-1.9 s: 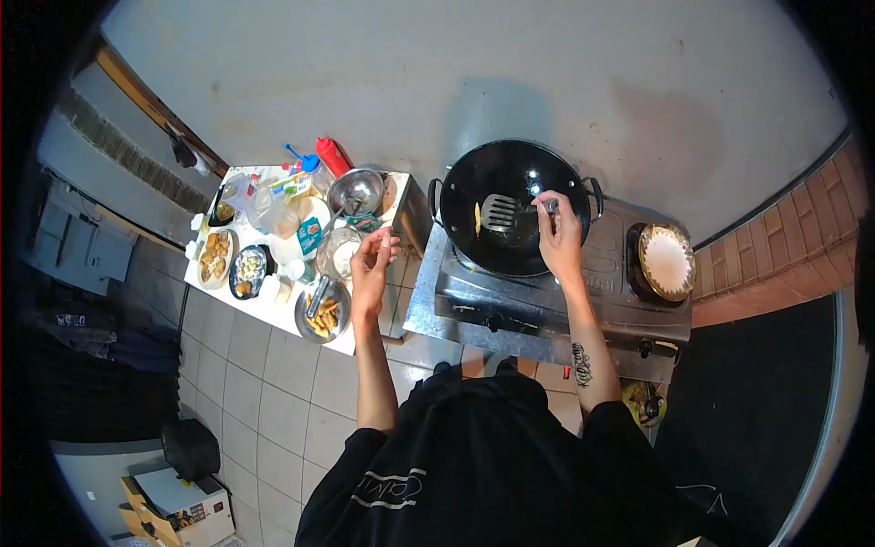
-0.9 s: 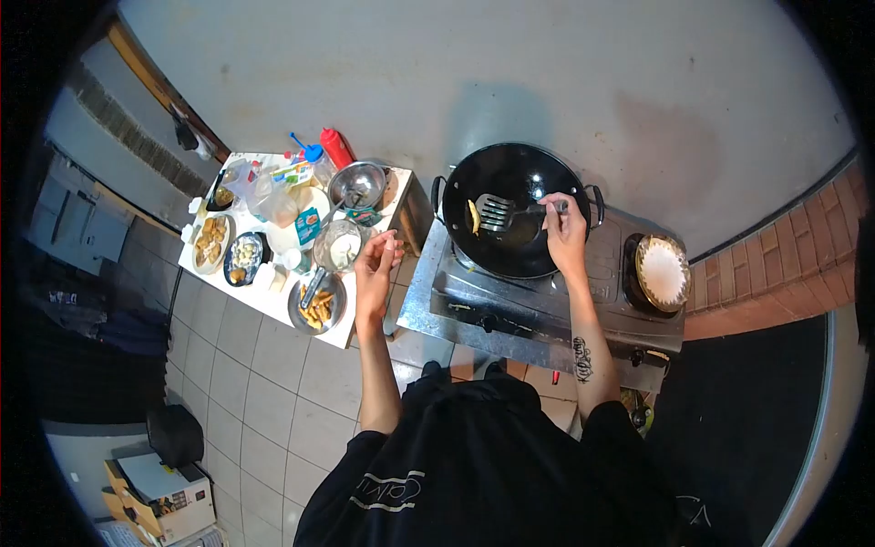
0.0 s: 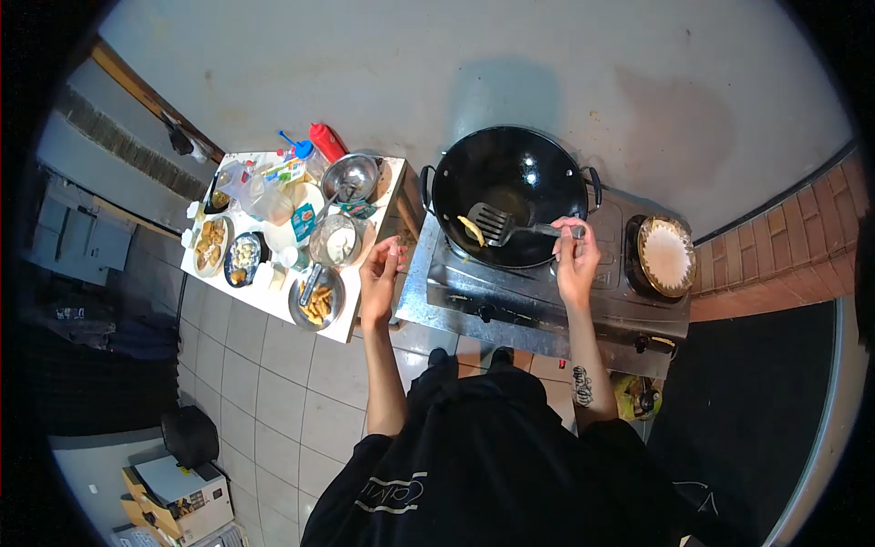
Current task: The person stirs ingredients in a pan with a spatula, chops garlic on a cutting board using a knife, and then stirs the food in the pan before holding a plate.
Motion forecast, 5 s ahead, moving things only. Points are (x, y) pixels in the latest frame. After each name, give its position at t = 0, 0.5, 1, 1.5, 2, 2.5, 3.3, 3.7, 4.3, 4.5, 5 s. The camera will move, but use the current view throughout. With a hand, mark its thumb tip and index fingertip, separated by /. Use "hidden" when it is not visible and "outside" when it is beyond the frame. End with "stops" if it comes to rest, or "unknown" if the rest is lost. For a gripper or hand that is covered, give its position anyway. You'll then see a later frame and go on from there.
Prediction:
slotted spatula: (515, 228) (532, 222) (530, 242) (527, 249) (517, 236) (501, 214) (342, 298) (323, 296) (335, 301) (385, 296) (558, 255)
golden fried food strip: (473, 230) (496, 221) (501, 242) (494, 248) (477, 232) (457, 225) (337, 306) (325, 296) (322, 306) (322, 306) hidden
left hand: (396, 247)/(398, 238) (399, 265)/(400, 257) (409, 266)/(409, 257) (418, 260)/(417, 253) (398, 272)/(398, 265) (362, 323)/(364, 315) (287, 362)/(291, 358) (284, 359)/(288, 354) (271, 341)/(278, 337) (271, 309)/(276, 303) (376, 236)/(382, 227)
right hand: (565, 227)/(563, 222) (581, 227)/(577, 223) (553, 277)/(556, 265) (552, 284)/(556, 272) (573, 228)/(570, 226) (571, 188)/(565, 185) (353, 286)/(351, 283) (314, 305)/(312, 299) (344, 298)/(347, 295) (434, 303)/(436, 299) (601, 296)/(602, 289)

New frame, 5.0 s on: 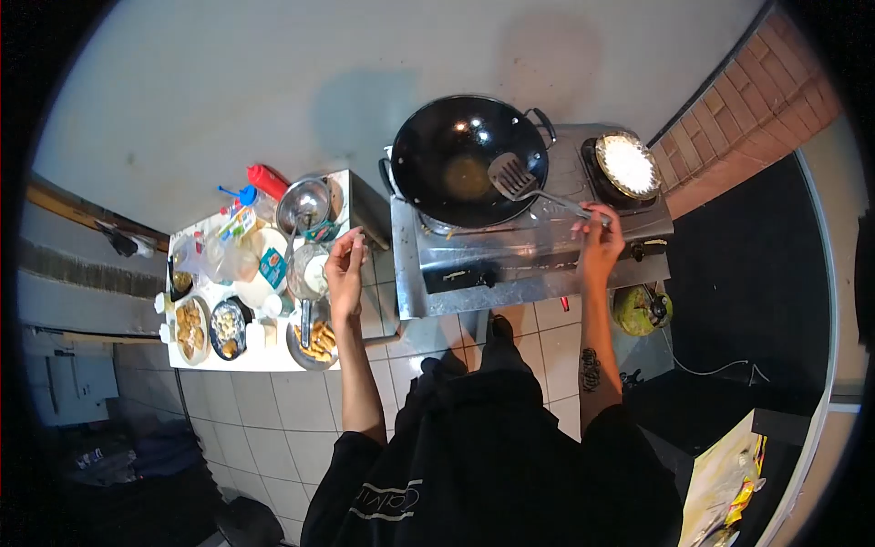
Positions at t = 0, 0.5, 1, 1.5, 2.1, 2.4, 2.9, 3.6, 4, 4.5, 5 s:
slotted spatula: (539, 193) (522, 191) (525, 189) (525, 189) (525, 189) (525, 189) (524, 192) (548, 179) (520, 204) (520, 193) (536, 159)
gold-rimmed white plate: (628, 164) (628, 164) (628, 164) (623, 167) (641, 173) (580, 212) (463, 265) (458, 236) (483, 224) (488, 217) (489, 228)
pale curved battered food strip: (611, 141) (611, 141) (611, 141) (607, 144) (620, 137) (537, 174) (411, 240) (418, 208) (444, 193) (465, 178) (484, 135)
left hand: (359, 240)/(360, 230) (386, 190)/(379, 180) (438, 184)/(432, 175) (553, 220)/(554, 216) (622, 253)/(616, 229) (551, 248)/(545, 230) (411, 311)/(419, 282) (403, 260)/(425, 245) (432, 242)/(447, 224) (445, 234)/(448, 219) (443, 247)/(454, 231)
right hand: (594, 213)/(592, 207) (562, 199)/(565, 189) (615, 194)/(614, 189) (646, 188)/(646, 198) (682, 199)/(678, 206) (643, 224)/(642, 237) (550, 225)/(553, 197) (603, 158)/(593, 161) (565, 188)/(560, 193) (569, 184)/(561, 182) (597, 151)/(586, 152)

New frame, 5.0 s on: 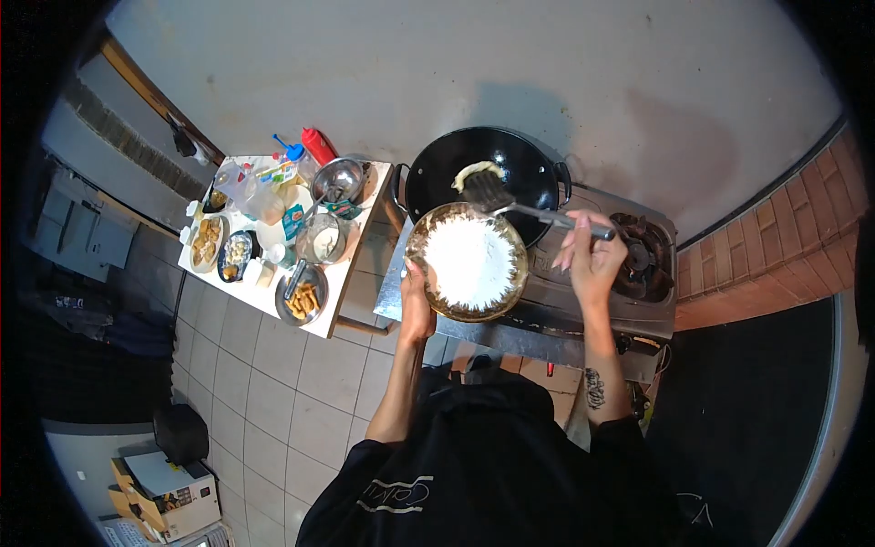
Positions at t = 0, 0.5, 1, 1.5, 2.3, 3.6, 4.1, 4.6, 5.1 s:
slotted spatula: (518, 208) (518, 199) (488, 186) (485, 191) (493, 202) (538, 190) (509, 199) (538, 238) (521, 235)
gold-rimmed white plate: (466, 261) (420, 281) (394, 296) (390, 297) (384, 297) (385, 316) (386, 321) (413, 316) (430, 322)
pale curved battered food strip: (474, 170) (486, 195) (477, 196) (472, 195) (474, 198) (476, 205) stops
left hand: (407, 260)/(432, 251) (360, 292)/(385, 279) (338, 310)/(362, 295) (332, 311)/(360, 297) (323, 314)/(348, 297) (323, 329)/(351, 309) (320, 340)/(345, 321) (340, 327)/(368, 308) (356, 328)/(380, 310)
right hand: (580, 218)/(570, 216) (530, 183)/(533, 188) (480, 173)/(492, 170) (488, 196)/(488, 187) (512, 242)/(498, 226) (569, 210)/(564, 202) (535, 189)/(530, 189) (587, 245)/(579, 244) (555, 248)/(552, 243)

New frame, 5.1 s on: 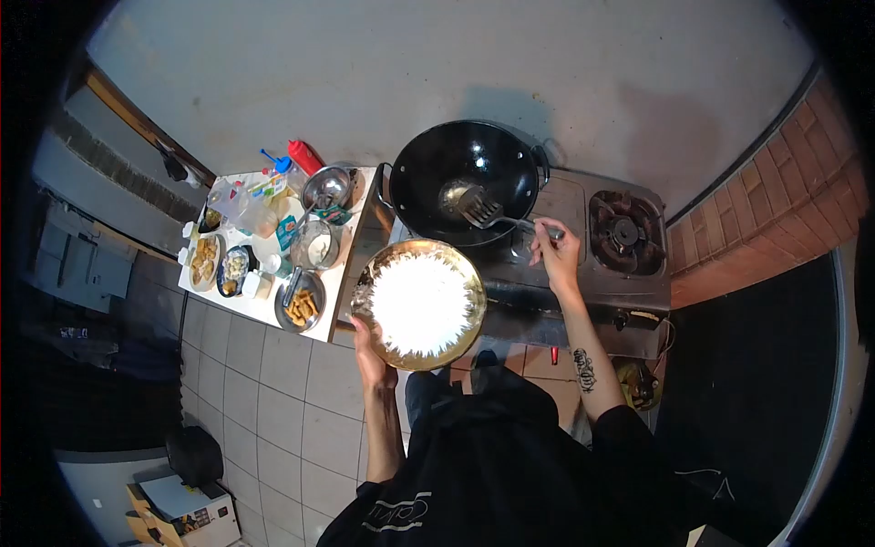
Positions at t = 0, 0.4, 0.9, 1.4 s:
gold-rimmed white plate: (418, 305) (433, 327) (491, 421) (517, 491)
left hand: (349, 319)/(373, 302) (361, 327)/(396, 318) (436, 387)/(467, 383) (474, 464)/(500, 458)
right hand: (538, 226)/(535, 221) (542, 272)/(538, 265) (554, 438)/(540, 421) (567, 508)/(548, 496)

